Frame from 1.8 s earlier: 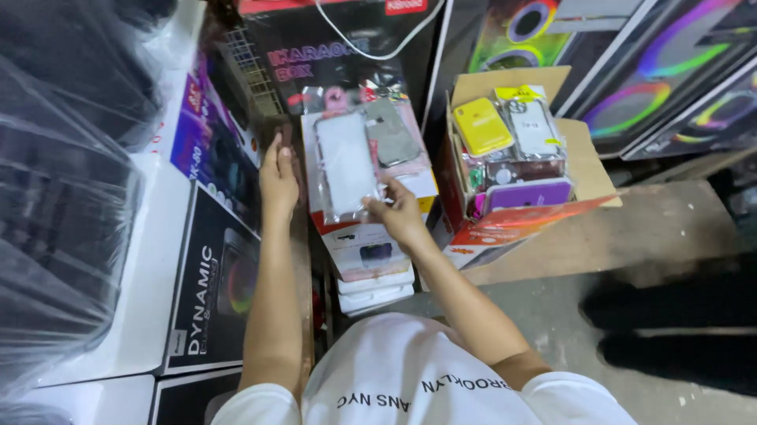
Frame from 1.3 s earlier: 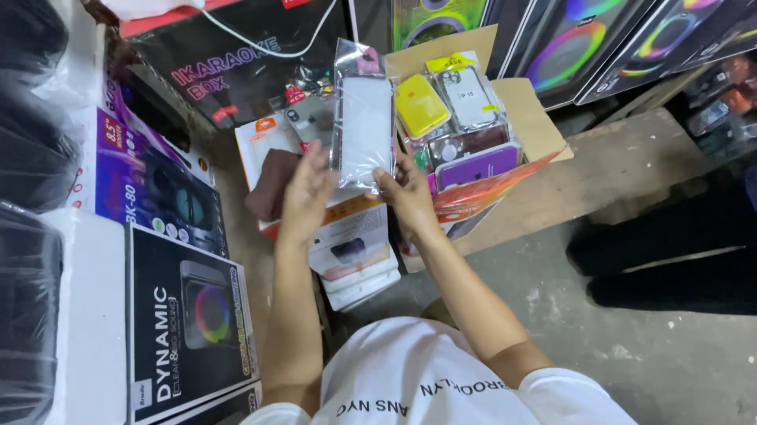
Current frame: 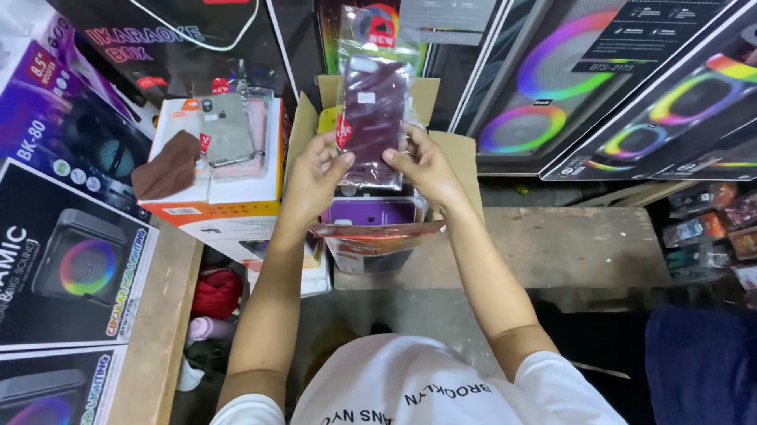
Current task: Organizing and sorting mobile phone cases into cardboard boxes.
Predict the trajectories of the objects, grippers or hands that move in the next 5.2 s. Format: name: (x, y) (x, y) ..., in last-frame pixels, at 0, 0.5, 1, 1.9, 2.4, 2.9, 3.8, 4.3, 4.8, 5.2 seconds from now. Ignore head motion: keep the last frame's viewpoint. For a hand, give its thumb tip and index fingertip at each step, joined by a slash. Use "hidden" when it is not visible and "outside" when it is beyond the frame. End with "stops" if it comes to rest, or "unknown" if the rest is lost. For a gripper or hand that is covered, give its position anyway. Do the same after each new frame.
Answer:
maroon phone case in plastic sleeve: (373, 118) (347, 50) (365, 110) (399, 105) (384, 92) stops
grey phone case in plastic sleeve: (226, 130) (226, 130) (226, 130) (226, 130) (229, 111) (229, 82) (395, 203) (376, 196) stops
pink phone case in plastic sleeve: (252, 139) (252, 139) (252, 139) (252, 139) (252, 139) (252, 139) (252, 139) (234, 115) (218, 101) (323, 80)
left hand: (350, 158)/(343, 133) (360, 107)/(300, 41) (405, 132)/(362, 119) (354, 198)/(289, 208) (239, 139)/(210, 134) (245, 126)/(190, 110) (372, 198)/(326, 186) (236, 148)/(203, 139) (226, 122)/(188, 111) (348, 123)/(290, 106)
right hand: (387, 155)/(394, 127) (398, 88)/(389, 25) (385, 108)/(367, 99) (348, 103)/(338, 83) (237, 100)/(251, 109) (259, 92)/(244, 76) (395, 172)/(377, 153) (265, 84)/(262, 119) (219, 102)/(235, 103) (339, 82)/(318, 52)

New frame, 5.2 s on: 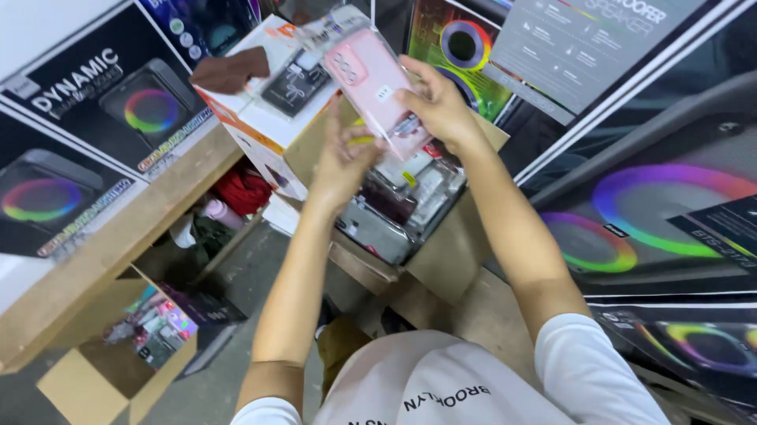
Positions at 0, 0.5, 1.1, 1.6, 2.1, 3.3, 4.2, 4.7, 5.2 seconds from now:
pink phone case in plastic sleeve: (376, 92) (406, 159) (419, 158) stops
black phone case with bow pattern: (297, 83) (297, 83) (312, 79) (311, 57) (345, 124) (382, 214) (395, 243) stops
left hand: (378, 147)/(337, 98) (421, 216)/(402, 176) (291, 86)/(278, 70) (302, 83)/(287, 66) (335, 147)/(270, 112) (376, 240)/(341, 189) (378, 253)/(343, 205) (358, 263)/(319, 218) (298, 379)/(272, 360)
right hand: (401, 101)/(401, 61) (418, 159)/(413, 134) (342, 53)/(327, 68) (304, 56)/(321, 69) (377, 134)/(369, 90) (384, 204)/(377, 177) (361, 154)/(364, 121) (394, 222)/(393, 191) (316, 340)/(312, 321)

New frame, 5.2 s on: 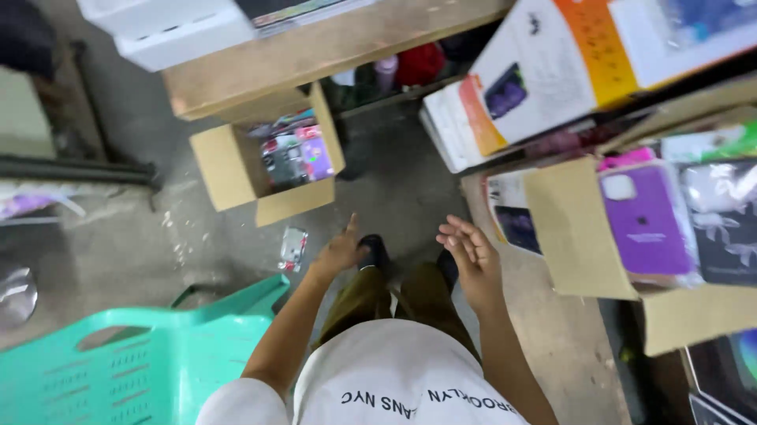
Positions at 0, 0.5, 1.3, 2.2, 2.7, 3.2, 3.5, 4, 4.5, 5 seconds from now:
grey phone case in plastic sleeve: (292, 248) (292, 248) (292, 248) (281, 271) (293, 240) (311, 190) (411, 177) outside (748, 143) (748, 143)
blue phone case in plastic sleeve: (710, 14) (710, 14) (710, 14) (710, 14) (710, 14) (710, 14) (710, 14) (710, 14) (710, 14) outside
left hand: (367, 248)/(352, 216) (294, 315)/(272, 297) (264, 276)/(265, 283) (273, 264)/(281, 261) unknown
right hand: (449, 239)/(450, 219) (399, 243)/(405, 230) (282, 257)/(283, 237) (282, 259)/(274, 253) unknown

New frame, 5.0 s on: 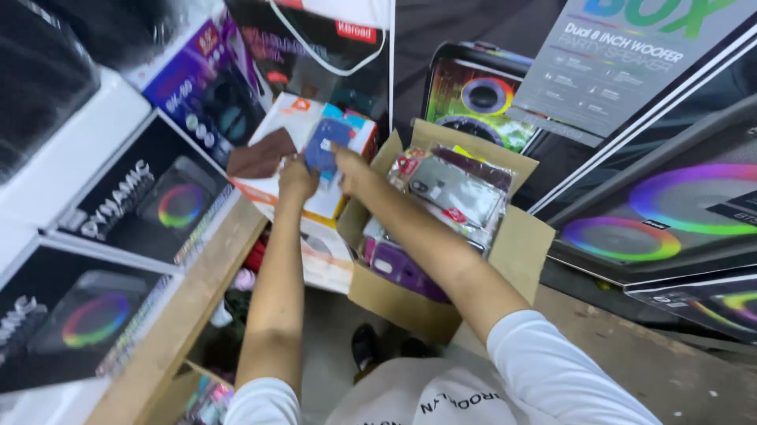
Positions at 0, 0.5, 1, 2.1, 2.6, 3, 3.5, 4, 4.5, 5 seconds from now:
blue phone case in plastic sleeve: (326, 145) (325, 115) (466, 164) (407, 137) (446, 204) (462, 200) stops
clear phone case in plastic sleeve: hidden hidden hidden (355, 182) (355, 182) (296, 170) (333, 172) (464, 327) (443, 306) (432, 303)
left hand: (315, 172)/(304, 163) (324, 136)/(311, 134) (456, 181)/(427, 166) (381, 162)/(348, 137) (408, 230)/(379, 203) (294, 194)/(270, 188) (315, 204)/(288, 185) (395, 309)/(364, 297) (436, 304)/(395, 287) (439, 313)/(396, 290)
right hand: (330, 141)/(329, 153) (337, 126)/(346, 116) (473, 152)/(468, 136) (426, 130)/(426, 104) (441, 183)/(435, 161) (294, 179)/(308, 170) (330, 171)/(339, 136) (440, 298)/(413, 267) (447, 302)/(424, 276) (447, 303)/(423, 276)

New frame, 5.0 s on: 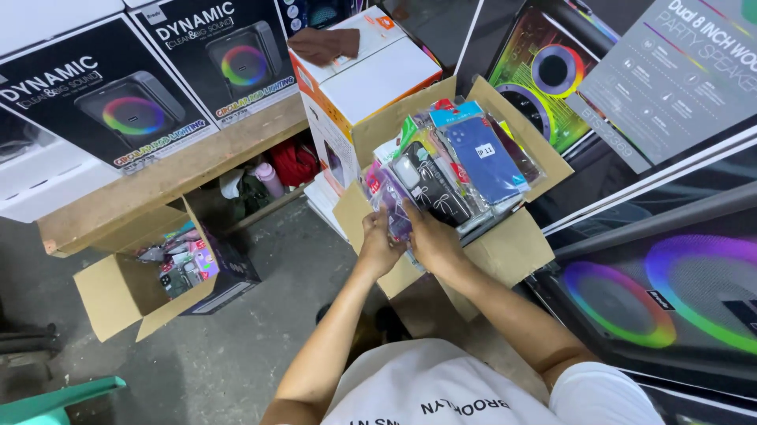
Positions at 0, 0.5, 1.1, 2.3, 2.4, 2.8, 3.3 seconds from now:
left hand: (405, 245)/(380, 206) (402, 246)/(382, 213) (397, 251)/(389, 214) (399, 243)/(373, 216) (386, 238)/(351, 225) (380, 232)/(348, 213) (439, 209)/(403, 156)
right hand: (415, 237)/(408, 203) (414, 234)/(409, 200) (416, 230)/(408, 198) (423, 220)/(411, 193) (421, 218)/(411, 192) (424, 210)/(417, 183) (497, 255)/(528, 250)

